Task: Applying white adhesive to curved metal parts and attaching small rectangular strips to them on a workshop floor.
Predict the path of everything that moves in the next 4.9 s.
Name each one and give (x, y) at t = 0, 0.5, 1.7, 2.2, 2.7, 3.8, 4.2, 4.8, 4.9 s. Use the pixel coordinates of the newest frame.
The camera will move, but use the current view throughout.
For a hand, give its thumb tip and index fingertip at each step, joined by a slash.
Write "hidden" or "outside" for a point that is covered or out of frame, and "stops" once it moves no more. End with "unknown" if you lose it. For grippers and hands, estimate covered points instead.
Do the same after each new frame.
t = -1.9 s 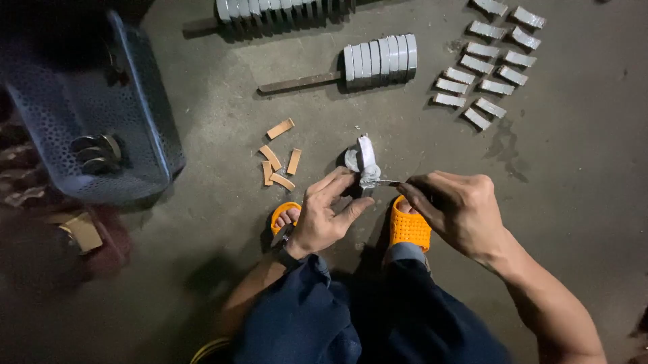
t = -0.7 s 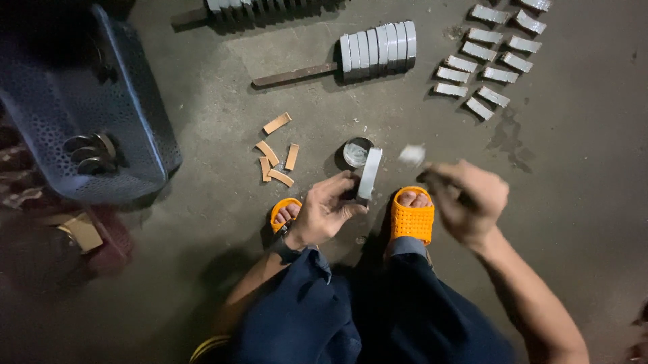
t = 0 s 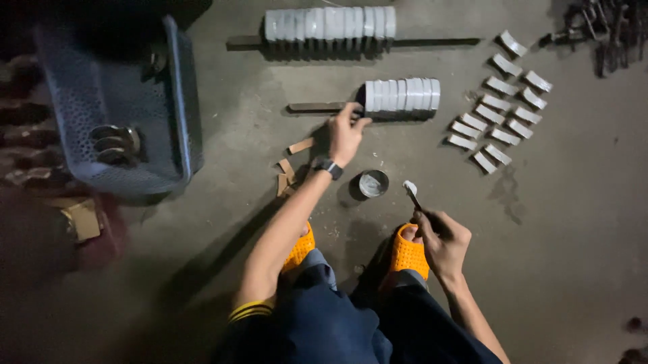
metal adhesive spatula: (415, 201) (385, 195) (404, 178) (408, 212) (406, 202) (413, 197) (432, 188) (401, 191) (395, 201)
curved metal brake shoe: hidden hidden (232, 158) (385, 188) (377, 185) (390, 203) (385, 201) (339, 111) (351, 100)
left hand: (370, 118)/(362, 109) (270, 129)/(267, 119) (242, 159)/(252, 176) (389, 225)/(378, 205) (382, 215)/(373, 209) (377, 230)/(376, 218) (380, 230)/(374, 218) (344, 132)/(342, 128) (351, 120)/(346, 112)
right hand: (420, 214)/(416, 217) (392, 210)/(390, 208) (414, 179)/(413, 176) (416, 217)/(411, 225) (426, 215)/(423, 217) (420, 202)/(420, 207) (437, 192)/(433, 201) (402, 203)/(399, 210) (399, 211)/(399, 216)

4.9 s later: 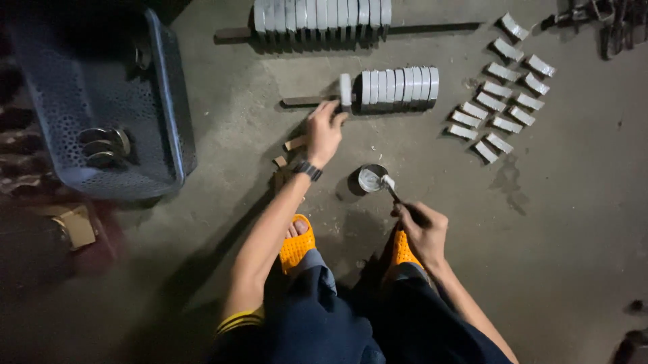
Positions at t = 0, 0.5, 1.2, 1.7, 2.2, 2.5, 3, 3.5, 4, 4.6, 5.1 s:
metal adhesive spatula: (394, 195) (385, 191) (381, 190) (398, 165) (392, 202) (399, 184) (392, 204) (399, 194) (409, 192) (407, 171) (399, 197)
curved metal brake shoe: hidden hidden hidden (238, 165) (377, 177) (369, 179) (373, 178) (378, 191) (383, 203) (371, 189) (345, 91)
left hand: (346, 112)/(341, 104) (335, 127)/(334, 121) (147, 55)/(153, 62) (250, 166)/(256, 175) (377, 213)/(367, 201) (371, 210)/(364, 205) (372, 210)/(363, 199) (372, 217)/(369, 206) (367, 226)/(371, 215) (365, 219)/(365, 208) (345, 111)/(336, 101)
right hand: (398, 205)/(398, 210) (391, 205)/(390, 208) (385, 202)/(390, 198) (403, 174)/(401, 178) (398, 208)/(396, 216) (409, 189)/(406, 194) (405, 213)/(404, 209) (416, 200)/(413, 201) (416, 199)/(422, 215) (423, 179)/(415, 182) (409, 210)/(406, 211)

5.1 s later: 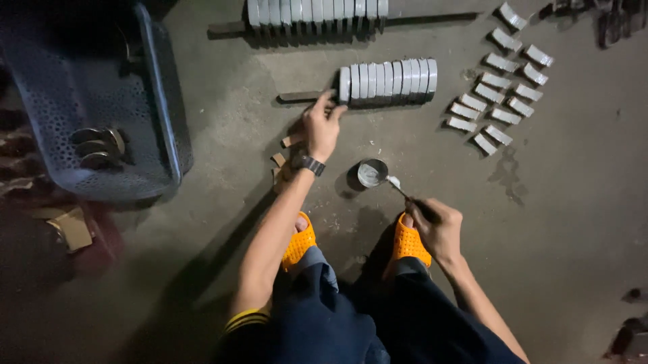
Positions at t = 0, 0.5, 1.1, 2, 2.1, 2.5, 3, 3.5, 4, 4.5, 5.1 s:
metal adhesive spatula: (402, 192) (384, 186) (392, 184) (414, 192) (406, 189) (408, 187) (406, 190) (412, 182) (434, 167) (420, 205) (388, 185)
curved metal brake shoe: hidden hidden hidden (394, 164) (398, 167) (378, 162) (388, 169) (392, 184) (390, 192) (332, 83) (337, 83)
left hand: (345, 106)/(336, 95) (281, 129)/(282, 119) (126, 67)/(137, 63) (394, 204)/(386, 193) (396, 205)/(391, 194) (382, 196)/(375, 195) (386, 202)/(376, 196) (381, 210)/(380, 201) (378, 215)/(377, 207) (331, 107)/(324, 94) (185, 93)/(188, 94)
right hand: (411, 205)/(408, 205) (398, 202)/(392, 202) (399, 196)/(405, 193) (425, 196)/(424, 211) (417, 197)/(417, 210) (427, 197)/(424, 203) (422, 197)/(421, 198) (426, 187)/(424, 192) (439, 170)/(441, 194) (427, 212)/(424, 224) (394, 194)/(395, 192)

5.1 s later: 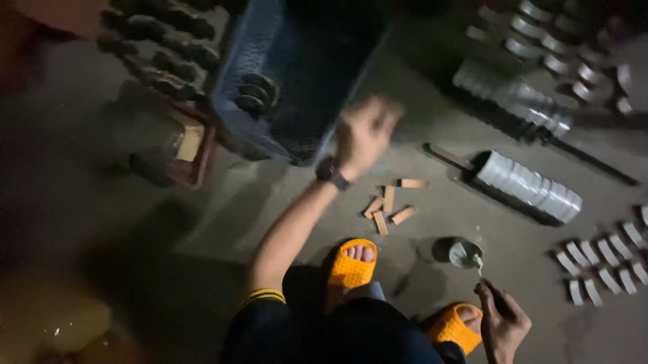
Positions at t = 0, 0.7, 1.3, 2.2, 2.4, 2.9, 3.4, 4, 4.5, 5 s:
metal adhesive spatula: (481, 273) (507, 260) (590, 308) (556, 304) (556, 304) (561, 297) (561, 295) (548, 271) (492, 283) (482, 271)
curved metal brake shoe: hidden hidden (558, 272) (559, 273) (565, 280) (556, 288) (539, 295) (511, 259) (472, 158) (480, 161)
left hand: (396, 111)/(394, 111) (323, 62)/(324, 76) (545, 301)/(538, 286) (547, 298)/(536, 290) (554, 302)/(542, 292) (537, 306)/(534, 297) (511, 308)/(514, 298) (496, 278)/(490, 267) (463, 175)/(460, 165) (370, 85)/(361, 101)
right hand: (483, 285)/(484, 283) (507, 274)/(514, 277) (602, 320)/(591, 327) (575, 323)/(566, 325) (573, 318)/(567, 321) (577, 311)/(567, 312) (569, 308)/(558, 316) (549, 288)/(549, 284) (493, 300)/(489, 301) (483, 288)/(483, 284)

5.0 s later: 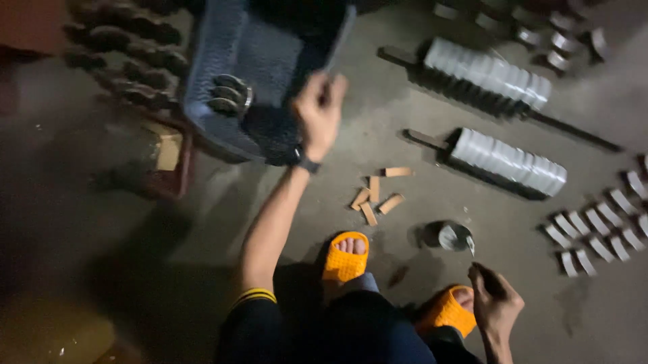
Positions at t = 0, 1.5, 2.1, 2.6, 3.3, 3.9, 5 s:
metal adhesive spatula: (473, 255) (543, 281) (537, 283) (542, 277) (549, 276) (536, 253) (456, 253)
curved metal brake shoe: hidden (546, 262) (539, 254) (545, 268) (525, 279) (487, 220) (450, 140)
left hand: (338, 79)/(332, 96) (523, 291)/(515, 278) (513, 281)/(505, 269) (521, 290)/(516, 280) (489, 290)/(492, 281) (472, 242)/(464, 237) (288, 39)/(290, 34)
right hand: (474, 272)/(475, 268) (553, 293)/(544, 300) (554, 299)/(547, 296) (561, 292)/(550, 291) (560, 290)/(551, 299) (537, 269)/(538, 268) (457, 267)/(466, 271)

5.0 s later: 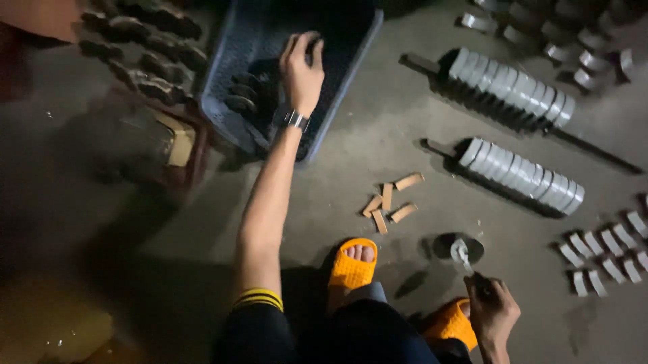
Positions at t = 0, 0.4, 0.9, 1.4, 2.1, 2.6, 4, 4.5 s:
metal adhesive spatula: (468, 266) (474, 266) (576, 274) (587, 332) (556, 316) (563, 312) (533, 287) (489, 273)
curved metal brake shoe: hidden hidden (397, 155) (564, 288) (566, 285) (570, 298) (453, 154) (460, 149)
left hand: (317, 42)/(319, 37) (333, 47)/(333, 43) (404, 167)/(404, 166) (554, 325)/(540, 309) (558, 315)/(544, 303) (557, 323)/(551, 313) (448, 173)/(446, 166) (436, 173)/(448, 159)
right hand: (469, 280)/(478, 285) (476, 279)/(481, 276) (587, 285)/(593, 286) (595, 341)/(580, 347) (573, 338)/(566, 335) (581, 328)/(571, 324) (533, 299)/(529, 296) (492, 292)/(486, 289)

